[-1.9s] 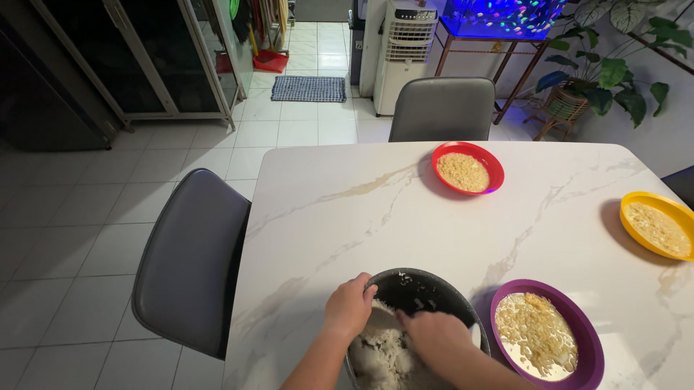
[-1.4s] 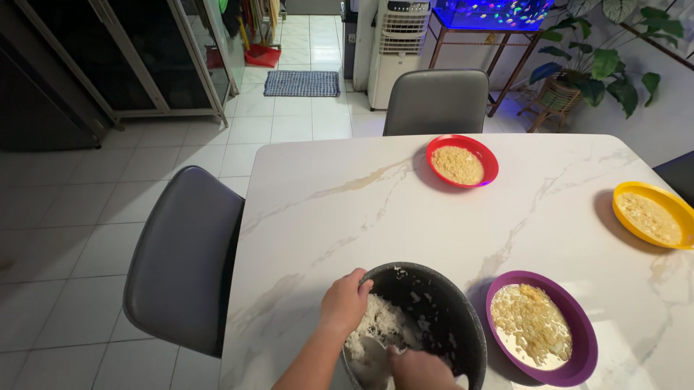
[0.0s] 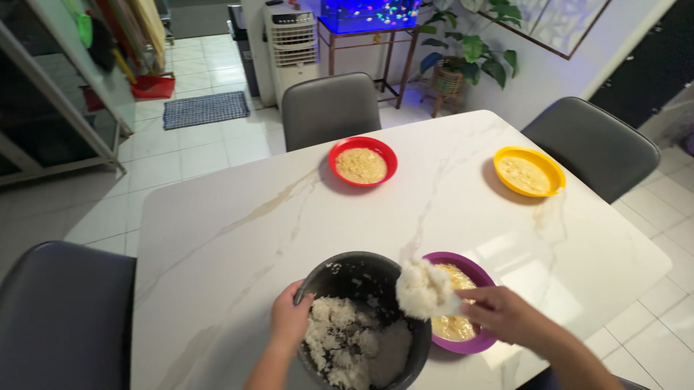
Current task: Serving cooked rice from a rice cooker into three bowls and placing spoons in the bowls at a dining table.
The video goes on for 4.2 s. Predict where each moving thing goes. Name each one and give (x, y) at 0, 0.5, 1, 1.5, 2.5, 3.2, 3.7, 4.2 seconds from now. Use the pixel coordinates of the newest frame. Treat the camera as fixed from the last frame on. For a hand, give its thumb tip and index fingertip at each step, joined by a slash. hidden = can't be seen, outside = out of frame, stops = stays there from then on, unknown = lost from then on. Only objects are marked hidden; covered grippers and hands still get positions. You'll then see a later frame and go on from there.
dark rice cooker inner pot: (363, 323) (357, 319) (351, 322) (356, 309) (351, 299) (339, 273) (328, 253) (326, 251)
white rice paddle: (447, 301) (475, 292) (455, 301) (431, 272) (342, 334) (351, 291) (363, 232) (396, 186)
left hand: (308, 299)/(307, 284) (305, 298)/(305, 287) (299, 300)/(299, 290) (300, 304)/(301, 276) (298, 284)/(297, 269) (290, 260)/(286, 246) (278, 249)/(274, 238) (276, 254)/(271, 244)
right hand: (464, 311)/(453, 297) (485, 304)/(473, 296) (468, 317)/(460, 299) (447, 287)/(439, 270) (344, 344)/(339, 339) (365, 297)/(352, 288) (372, 239)/(364, 230) (399, 192)/(397, 185)

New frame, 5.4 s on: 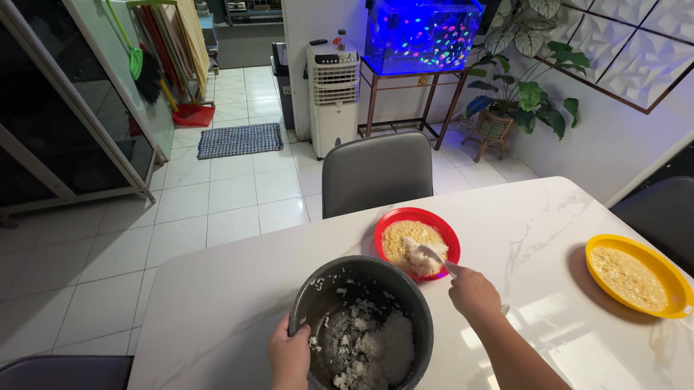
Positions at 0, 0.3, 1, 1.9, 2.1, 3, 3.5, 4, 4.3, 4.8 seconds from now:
dark rice cooker inner pot: (361, 326) (359, 324) (416, 376) outside outside outside outside (646, 325) (646, 329) (628, 321)
white rice paddle: (440, 262) (457, 262) (434, 355) outside outside outside outside (610, 341) (595, 346) (579, 328)
left hand: (303, 332)/(297, 313) (303, 350)/(295, 314) outside/(349, 325) outside outside outside (650, 363)/(613, 314) (601, 329)/(567, 289) (595, 325)/(573, 284) (581, 321)/(561, 285)
right hand: (459, 284)/(449, 263) (463, 272)/(464, 263) (460, 389)/(447, 343) outside outside outside outside (634, 342)/(633, 343) (621, 349)/(614, 342) (616, 337)/(603, 328)

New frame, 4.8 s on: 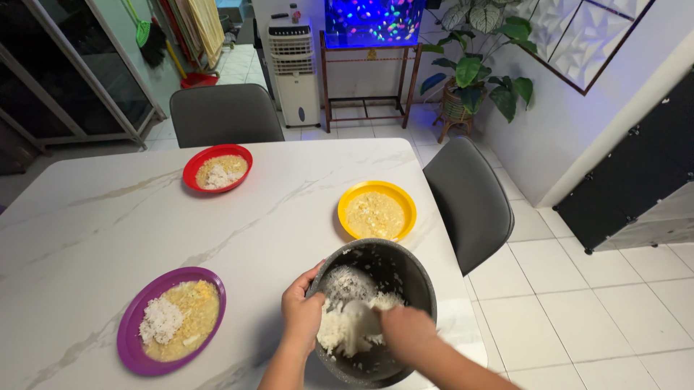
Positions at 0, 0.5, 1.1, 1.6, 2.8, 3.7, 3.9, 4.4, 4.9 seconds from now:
dark rice cooker inner pot: (372, 312) (382, 321) (378, 316) (359, 309) (339, 271) (332, 270) (333, 270) (336, 281) (337, 286)
white rice paddle: (367, 319) (392, 331) (364, 345) (333, 339) (412, 216) (411, 224) (385, 227) (315, 308) (329, 274)
left hand: (319, 303)/(323, 269) (332, 308)/(339, 271) (334, 301)/(339, 271) (313, 298)/(308, 280) (297, 279)/(281, 265) (293, 277)/(277, 261) (293, 274)/(281, 258) (296, 279)/(291, 262) (299, 279)/(292, 261)
right hand: (395, 332)/(393, 323) (407, 340)/(412, 326) (378, 360)/(379, 342) (339, 355)/(335, 331) (417, 222)/(415, 215) (420, 235)/(420, 222) (393, 234)/(391, 222) (334, 314)/(312, 303) (353, 286)/(331, 269)

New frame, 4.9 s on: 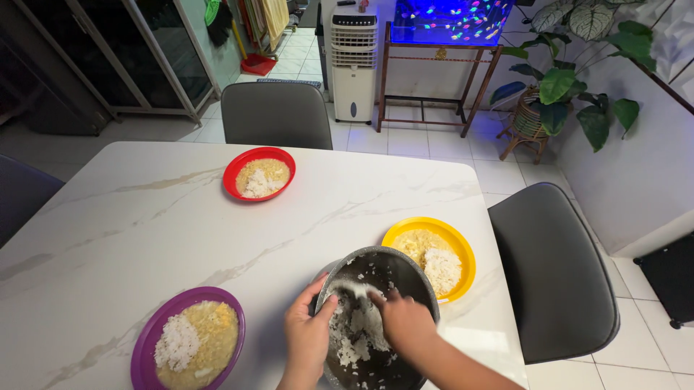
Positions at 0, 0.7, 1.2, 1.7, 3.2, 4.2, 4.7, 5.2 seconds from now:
dark rice cooker inner pot: (376, 319) (383, 323) (380, 321) (376, 319) (350, 306) (334, 313) outside outside
white rice paddle: (367, 296) (387, 323) (364, 353) (358, 351) (416, 261) (349, 325) outside outside
left hand: (334, 302)/(330, 278) (345, 304)/(342, 283) (343, 305)/(339, 284) (331, 307)/(323, 285) (298, 334)/(285, 295) (270, 358)/(240, 311) outside outside
right hand: (392, 315)/(370, 290) (405, 336)/(404, 322) (389, 366)/(372, 336) (368, 356)/(356, 350) (430, 278)/(427, 261) (361, 260)/(353, 234) (163, 325)/(166, 293) outside

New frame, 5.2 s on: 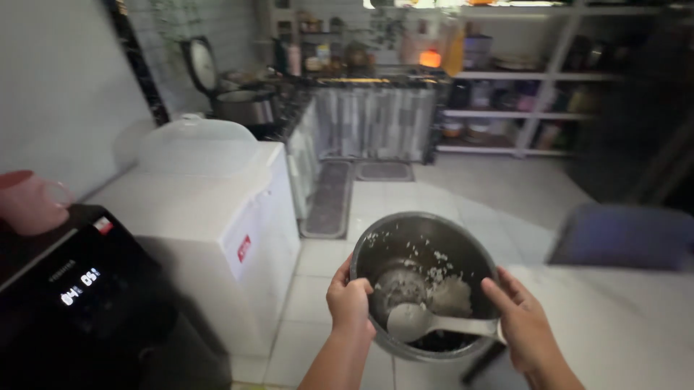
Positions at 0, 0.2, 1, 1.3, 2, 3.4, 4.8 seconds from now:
dark rice cooker inner pot: (426, 287) (377, 260) (326, 150) (308, 124) (232, 89) (214, 154) (225, 108)
white rice paddle: (436, 324) (390, 288) (340, 159) (320, 135) (247, 92) (217, 156) (226, 109)
black rice cooker lid: (202, 67) (202, 67) (202, 67) (202, 67) (202, 67) (202, 67) (216, 59)
left hand: (366, 293)/(358, 254) (329, 272)/(318, 243) (295, 158)/(282, 148) (277, 128)/(265, 123) (200, 96)/(188, 100) (202, 163)/(192, 162) (201, 79)/(191, 87)
right hand: (489, 284)/(491, 267) (425, 248)/(431, 237) (363, 132)/(356, 125) (341, 115)/(335, 104) (250, 71)/(246, 65) (224, 134)/(221, 138) (229, 92)/(223, 84)

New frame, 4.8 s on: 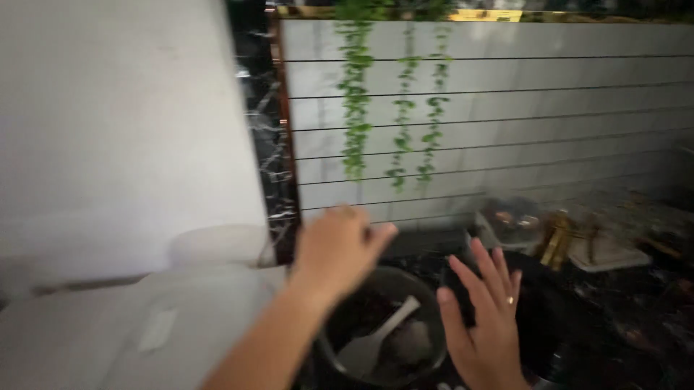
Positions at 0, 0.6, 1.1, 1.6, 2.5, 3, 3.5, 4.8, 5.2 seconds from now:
black rice cooker lid: (374, 247) (402, 300) (391, 287) (334, 309) hidden hidden hidden hidden hidden
left hand: (389, 231)/(362, 232) (416, 331)/(399, 291) (409, 320)/(396, 289) (348, 339)/(335, 328) unknown
right hand: (443, 296)/(450, 265) (399, 290)/(412, 270) (402, 286)/(407, 265) (327, 312)/(326, 291) unknown

